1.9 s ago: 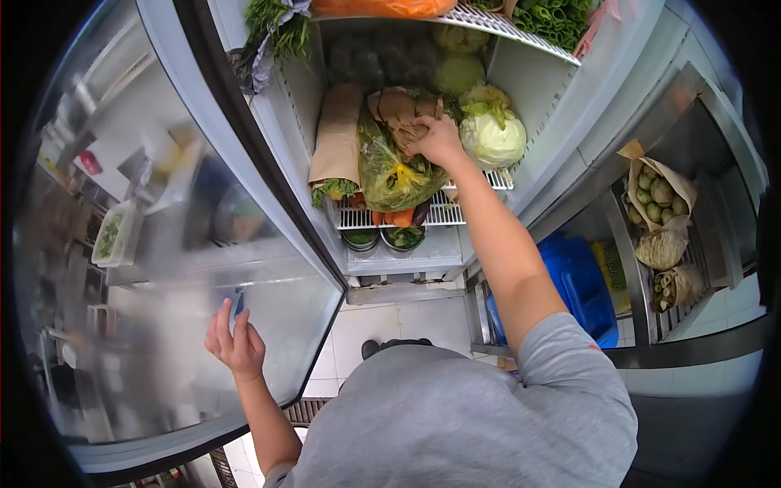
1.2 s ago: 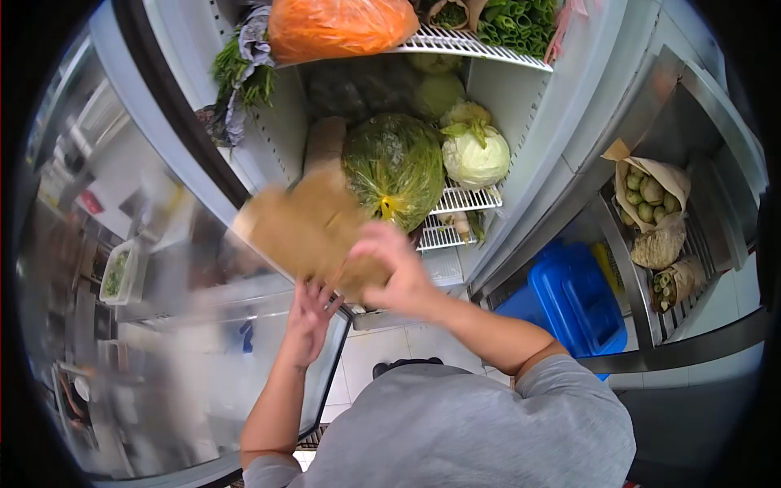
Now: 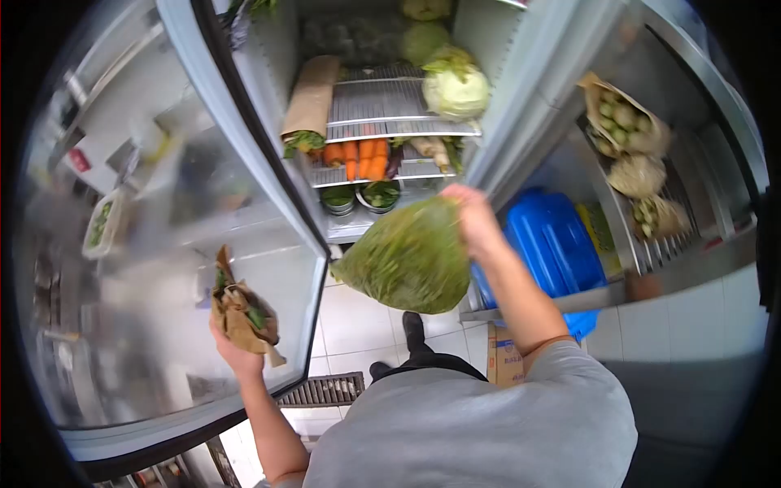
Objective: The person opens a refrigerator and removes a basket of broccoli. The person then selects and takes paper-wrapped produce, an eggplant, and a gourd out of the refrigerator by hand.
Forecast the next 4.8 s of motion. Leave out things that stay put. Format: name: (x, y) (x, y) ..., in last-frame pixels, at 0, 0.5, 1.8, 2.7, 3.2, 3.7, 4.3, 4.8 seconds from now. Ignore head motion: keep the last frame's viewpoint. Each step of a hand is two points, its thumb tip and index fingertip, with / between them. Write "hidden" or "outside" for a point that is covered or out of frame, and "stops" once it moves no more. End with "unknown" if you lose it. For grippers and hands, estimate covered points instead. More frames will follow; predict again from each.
crumpled brown paper bundle of greens: (244, 314) (220, 315) (197, 323) (196, 326) (196, 339) stops
plastic bag of green vegetables: (409, 256) (575, 228) (570, 199) stops
loose green leaf scrap: (442, 65) (442, 65) (427, 49) (388, 303) stops
left hand: (253, 318)/(219, 301) (227, 326)/(194, 311) (208, 310)/(177, 337) (200, 319)/(179, 339) (209, 324)/(186, 343) (192, 338)/(182, 347) (210, 317)/(181, 338) (206, 330)/(182, 346)
right hand: (441, 211)/(442, 204) (558, 234)/(559, 239) (436, 51)/(428, 41) (385, 91)/(386, 93) (360, 74)/(362, 66) (371, 114)/(373, 118) (343, 74)/(339, 69) (353, 79)/(350, 77)

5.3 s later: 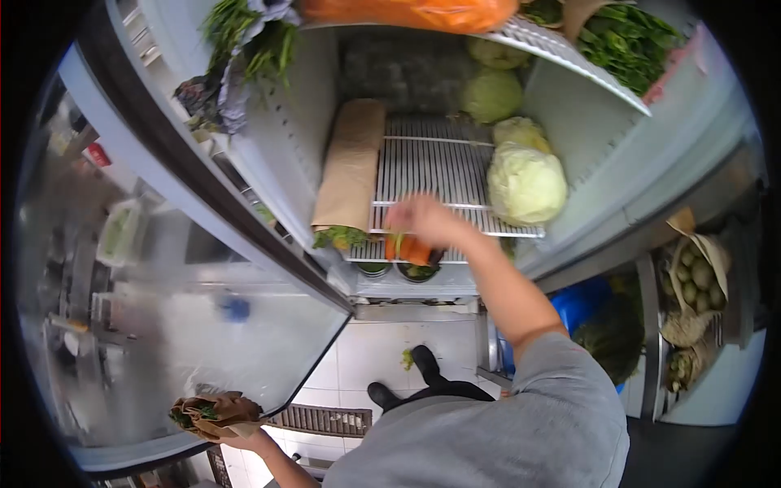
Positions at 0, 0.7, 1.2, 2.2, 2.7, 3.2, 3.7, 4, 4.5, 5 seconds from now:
large pale white cabbage: (527, 184) (415, 157) (448, 116) (448, 116) (448, 116) (448, 116) (445, 118) (436, 114) stops
small yellowish cabbage: (520, 134) (520, 134) (520, 134) (520, 134) (517, 140) (466, 123) (356, 96) stops
left hand: (223, 411)/(201, 416) (225, 408)/(195, 414) (231, 402)/(203, 420) (229, 403)/(202, 422) (232, 402)/(204, 417) (235, 400)/(206, 418) (233, 403)/(205, 418) (230, 396)/(203, 417) (230, 397)/(205, 420) (228, 402)/(201, 421)
right hand: (398, 202)/(399, 194) (400, 181)/(423, 136) (469, 113)/(466, 115) (457, 131)/(456, 131) (514, 175)/(525, 144) (460, 144)/(491, 110) (449, 108)/(469, 95) (482, 128)/(487, 127) (488, 117)/(503, 116) (490, 114)/(496, 115)

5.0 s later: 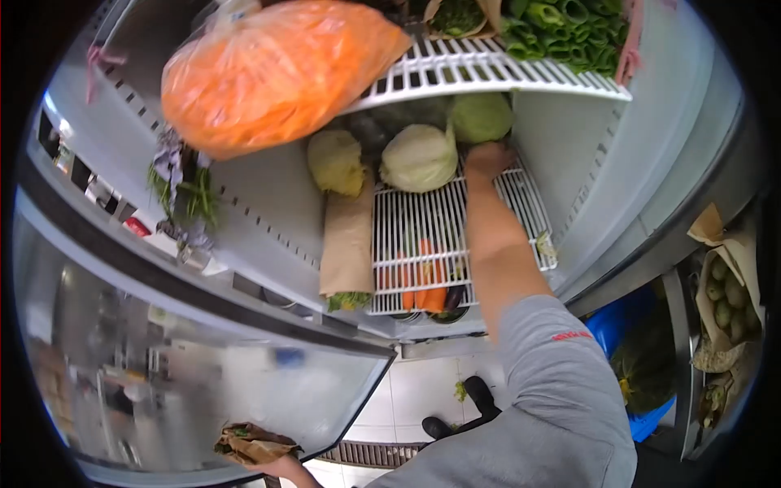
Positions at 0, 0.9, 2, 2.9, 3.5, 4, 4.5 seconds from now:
right hand: (482, 139)/(490, 138) (482, 158)/(476, 152) (486, 157)/(481, 152) (508, 178)/(503, 173) (479, 288)/(474, 278) (422, 276)/(426, 273) (506, 159)/(507, 160)

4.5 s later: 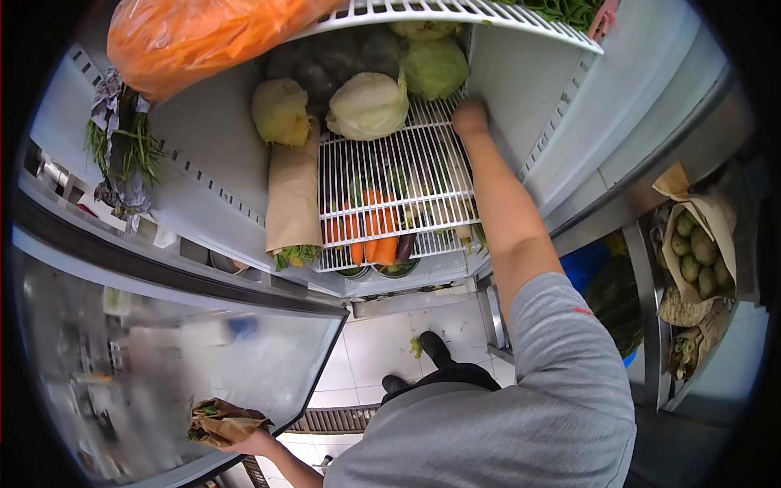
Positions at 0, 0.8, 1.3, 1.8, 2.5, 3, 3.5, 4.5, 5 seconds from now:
right hand: (459, 110)/(459, 112) (419, 216)/(414, 213) (414, 276)/(409, 270) (412, 122)/(418, 118) (429, 196)/(431, 184) (433, 214)/(430, 199) (439, 195)/(451, 169) (447, 246)/(448, 230) (429, 184)/(442, 168)

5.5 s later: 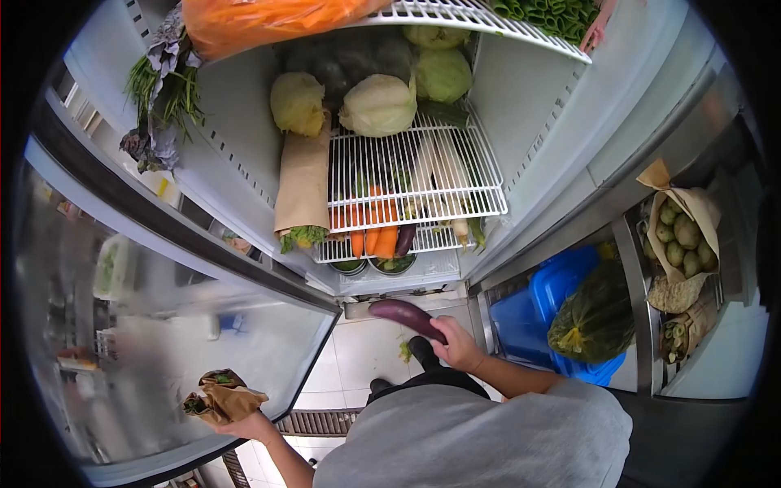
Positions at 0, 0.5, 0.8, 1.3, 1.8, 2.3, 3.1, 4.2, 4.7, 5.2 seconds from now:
crumpled brown paper bundle of greens: (225, 399) (226, 397) (226, 397) (226, 397) (227, 395) (226, 395) (196, 438) (186, 422) stops
long purple eggplant: (408, 317) (393, 162) stops
long green ridged gourd: (476, 227) (476, 227) (476, 219) (471, 209) (464, 214) (447, 251) (495, 179) stops
long green ridged gourd: hidden hidden hidden hidden hidden (474, 243) (474, 243) (475, 203) (463, 264) (474, 340)
left hand: (235, 396)/(203, 414) (237, 396)/(206, 412) (238, 394)/(206, 412) (239, 392)/(205, 413) (239, 393)/(205, 412) (240, 396)/(205, 413) (199, 445)/(163, 448) (192, 426)/(161, 438) (190, 422)/(159, 434) (185, 430)/(155, 435)
right hand: (435, 332)/(435, 310) (461, 259)/(471, 237) (459, 239)/(469, 230) (474, 204)/(473, 200) (477, 176)/(476, 174) (426, 275)/(430, 276) (478, 227)/(489, 214) (459, 203)/(457, 208) (453, 309)/(458, 302) (473, 410)/(485, 391)

